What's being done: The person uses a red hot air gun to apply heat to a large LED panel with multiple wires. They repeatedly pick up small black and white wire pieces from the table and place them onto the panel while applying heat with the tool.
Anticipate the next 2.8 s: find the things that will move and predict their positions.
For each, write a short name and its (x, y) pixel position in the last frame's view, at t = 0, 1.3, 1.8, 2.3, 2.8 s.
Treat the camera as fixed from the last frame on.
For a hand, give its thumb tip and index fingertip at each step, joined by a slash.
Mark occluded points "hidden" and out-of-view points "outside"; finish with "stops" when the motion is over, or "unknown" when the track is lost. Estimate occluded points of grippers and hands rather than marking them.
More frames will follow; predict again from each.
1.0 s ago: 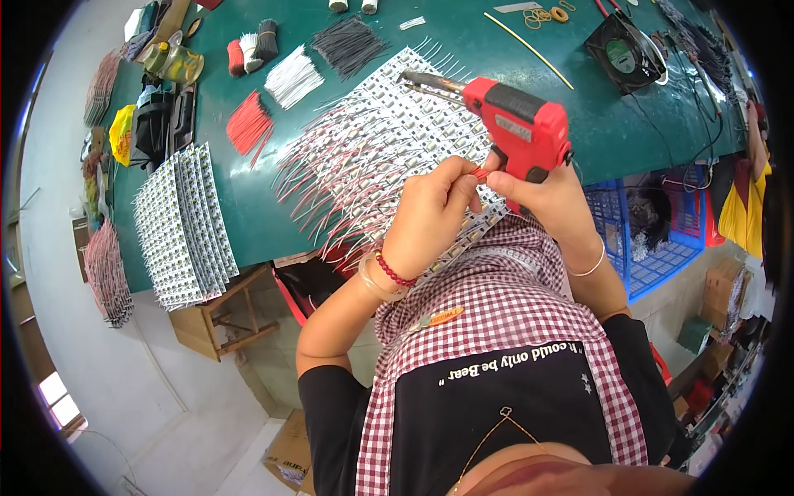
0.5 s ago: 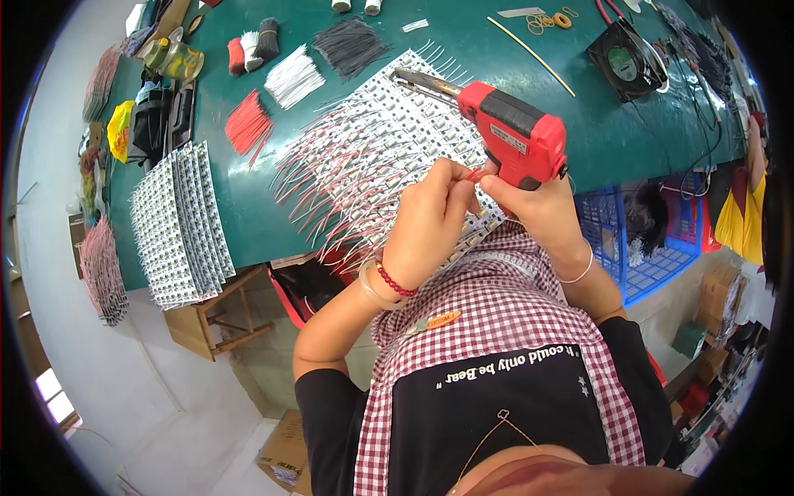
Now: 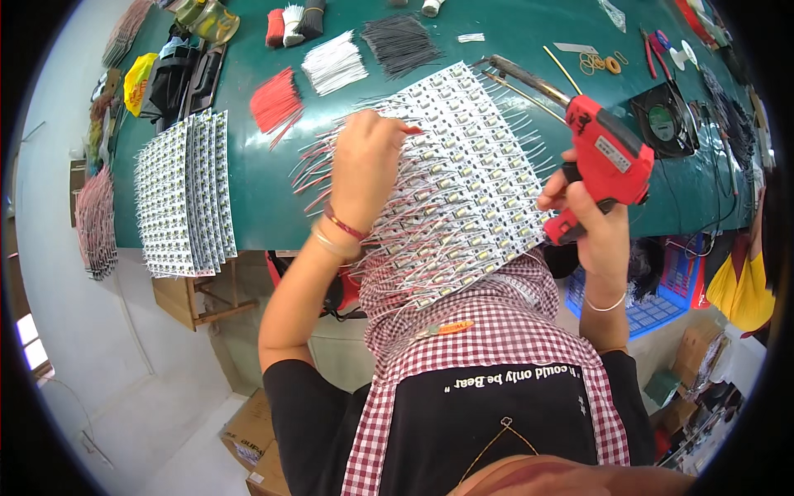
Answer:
red soldering gun: (605, 151) (541, 140) (536, 144) (568, 148) (552, 163)
left hand: (399, 133)/(403, 129) (407, 126)/(415, 115) (411, 126)/(418, 115) (410, 123)/(417, 115) (415, 141)/(429, 131)
right hand: (570, 180)/(564, 150) (515, 169)/(520, 174) (513, 173)/(517, 175) (546, 178)/(537, 174) (530, 194)/(530, 201)

